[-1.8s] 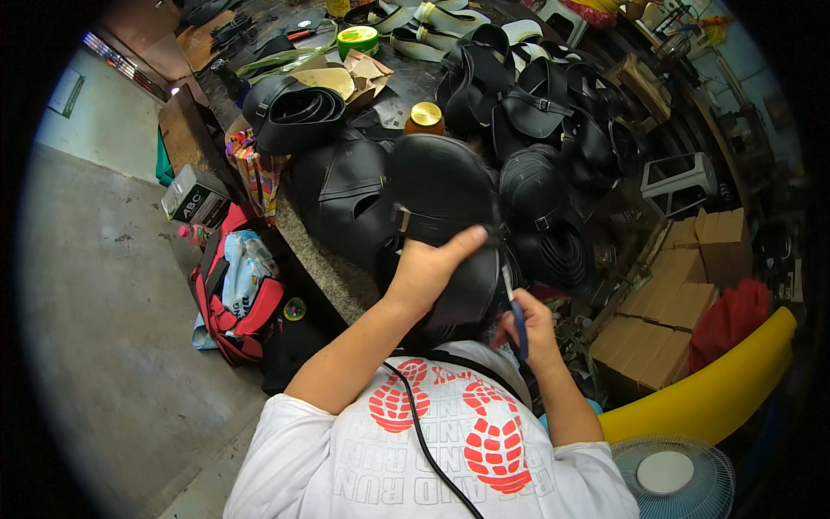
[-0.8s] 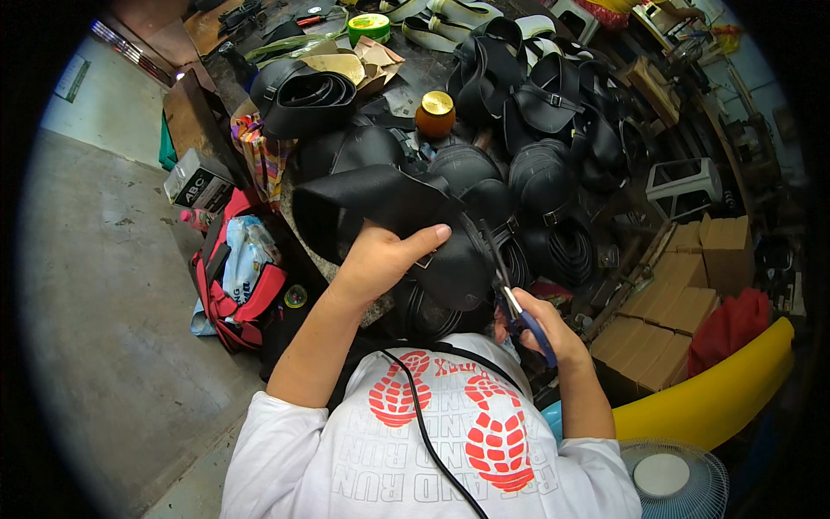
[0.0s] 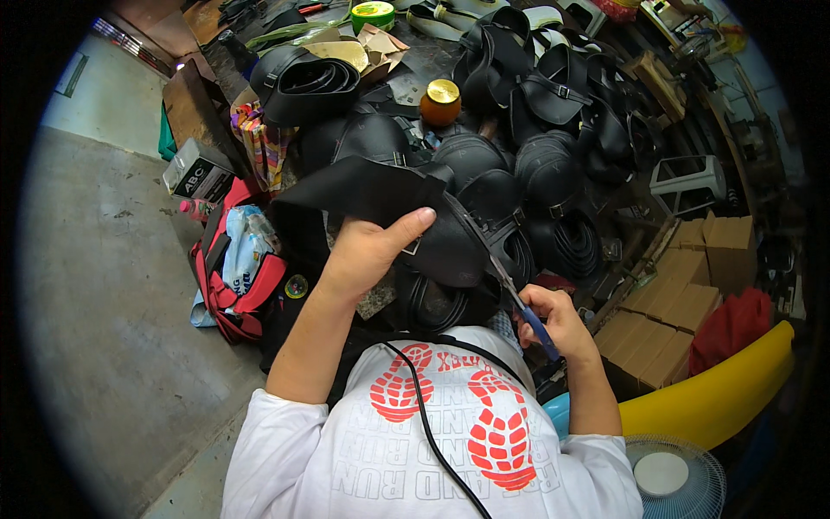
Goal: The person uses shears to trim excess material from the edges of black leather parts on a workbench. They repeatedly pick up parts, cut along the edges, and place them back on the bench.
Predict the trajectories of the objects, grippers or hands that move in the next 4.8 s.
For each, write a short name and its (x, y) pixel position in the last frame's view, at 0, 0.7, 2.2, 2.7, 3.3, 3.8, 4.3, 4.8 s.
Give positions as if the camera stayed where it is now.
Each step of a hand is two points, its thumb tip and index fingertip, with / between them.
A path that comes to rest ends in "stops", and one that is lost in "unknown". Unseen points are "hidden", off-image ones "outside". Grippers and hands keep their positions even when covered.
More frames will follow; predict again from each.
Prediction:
blue-handled shears: (510, 288) (509, 286) (559, 240) (560, 227) (624, 247) (593, 252) (600, 243) (583, 244)
black leather sandal upper with buckle: (409, 214) (430, 238) (395, 200) (395, 200) (395, 200) (395, 200) (395, 200) hidden
black leather sandal upper with buckle: (301, 88) (301, 88) (288, 55) (287, 65) (480, 108) (334, 134) (353, 119) (397, 191)
left hand: (431, 216)/(427, 200) (459, 250)/(461, 233) (374, 136)/(365, 126) (370, 104)/(354, 89) (442, 176)/(452, 145) (339, 219)/(285, 200) (408, 240)/(389, 223) (419, 288)/(427, 268)
right hand: (512, 332)/(518, 315) (506, 328)/(513, 309) (512, 285)/(529, 255) (519, 273)/(534, 248) (591, 258)/(597, 256) (560, 268)/(573, 261) (566, 262)/(574, 255) (548, 268)/(558, 260)

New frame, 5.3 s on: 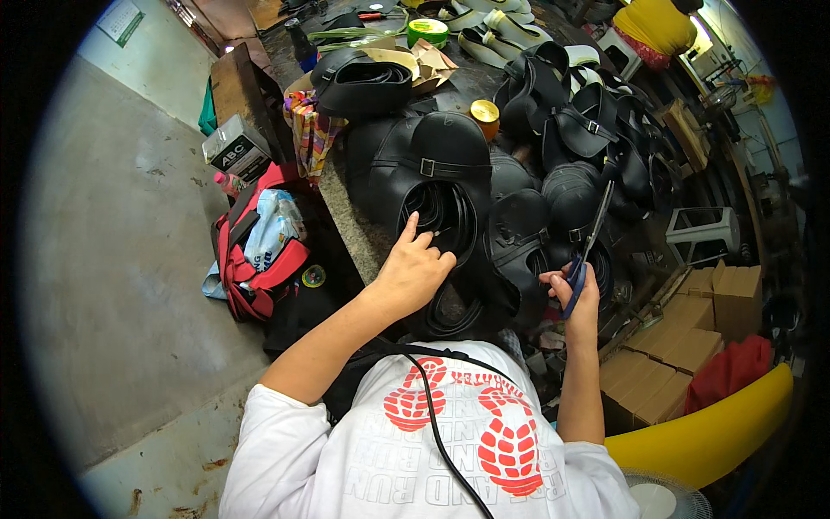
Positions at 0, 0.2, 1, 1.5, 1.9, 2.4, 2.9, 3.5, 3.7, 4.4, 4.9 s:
blue-handled shears: (584, 257) (587, 253) (459, 230) (526, 207) (541, 210) (413, 249) (507, 185) (434, 46) (433, 45) (405, 38) (518, 46)
black leather sandal upper with buckle: (444, 175) (443, 171) (444, 174) (457, 179) (488, 176) (447, 161) hidden hidden hidden hidden hidden
nested bundle of black leather uppers: (405, 192) (405, 192) (416, 190) (417, 184) (419, 183) (430, 176) (455, 160) (458, 45) (455, 47) (400, 17) (423, 29)
left hand: (437, 273)/(439, 261) (441, 280)/(441, 260) (396, 228)/(405, 224) (406, 207)/(421, 203) (418, 204)/(432, 207) (394, 210)/(444, 216) (410, 142)/(457, 148) (445, 223)/(444, 223) (446, 222)/(446, 220) (440, 224)/(439, 218) (484, 192)/(488, 175)
right hand: (553, 275)/(563, 269) (552, 272)/(566, 265) (446, 262)/(464, 231) (479, 247)/(502, 222) (485, 245)/(513, 221) (455, 268)/(451, 223) (486, 214)/(505, 164) (446, 65)/(459, 44) (442, 72)/(456, 53) (427, 53)/(425, 31) (507, 39)/(505, 36)

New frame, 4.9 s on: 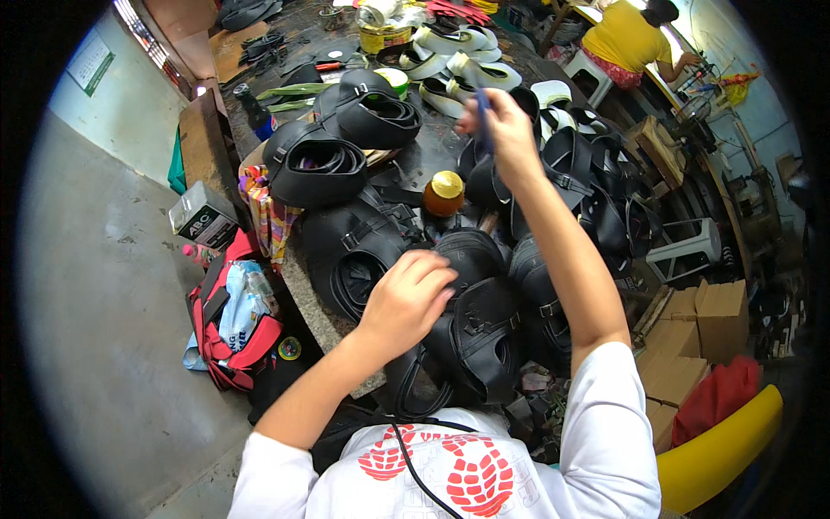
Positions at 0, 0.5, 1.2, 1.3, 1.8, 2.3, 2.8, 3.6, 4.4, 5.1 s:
blue-handled shears: (481, 110) (603, 218) (558, 232) (549, 233) (515, 208) (503, 187) (497, 194) (563, 275) (485, 359) (551, 336)
black leather sandal upper with buckle: (495, 146) (492, 145) (498, 113) (482, 109) (450, 142) (429, 152) (437, 162) (488, 299) (408, 302) (443, 318)
left hand: (446, 291)/(450, 274) (512, 198)/(492, 160) (491, 83)/(484, 66) (476, 77)/(468, 63) (417, 131)/(429, 118) (382, 161)/(389, 143) (398, 209)/(392, 184) (471, 341)/(478, 310) (418, 294)/(429, 299) (464, 366)/(459, 353)
right hand: (469, 103)/(468, 98) (601, 225)/(583, 221) (580, 242)/(536, 257) (574, 241)/(527, 260) (549, 217)/(494, 243) (536, 193)/(482, 227) (517, 200)/(485, 225) (506, 314)/(520, 275) (474, 393)/(470, 377) (505, 365)/(515, 342)

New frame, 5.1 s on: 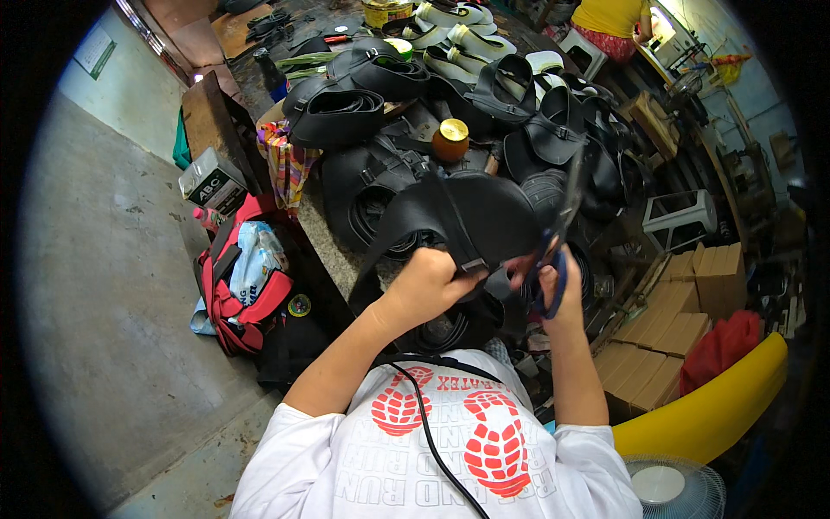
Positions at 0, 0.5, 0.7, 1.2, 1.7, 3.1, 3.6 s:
blue-handled shears: (560, 240) (503, 273) (500, 282) (521, 263) (497, 277) (584, 234) (578, 201)
black leather sandal upper with buckle: (460, 227) (415, 236) (427, 247) (434, 253) (386, 246) (396, 234) (397, 201)
left hand: (483, 272)/(476, 263) (439, 233)/(444, 234) (442, 245)/(442, 253) (460, 266)/(458, 264) (340, 197)/(365, 198) (443, 316)/(438, 303) (489, 258)/(483, 232)
right hand: (522, 268)/(527, 250) (488, 302)/(494, 287) (496, 311)/(500, 300) (504, 285)/(504, 276) (471, 323)/(478, 291) (559, 256)/(559, 246) (551, 221)/(554, 213)

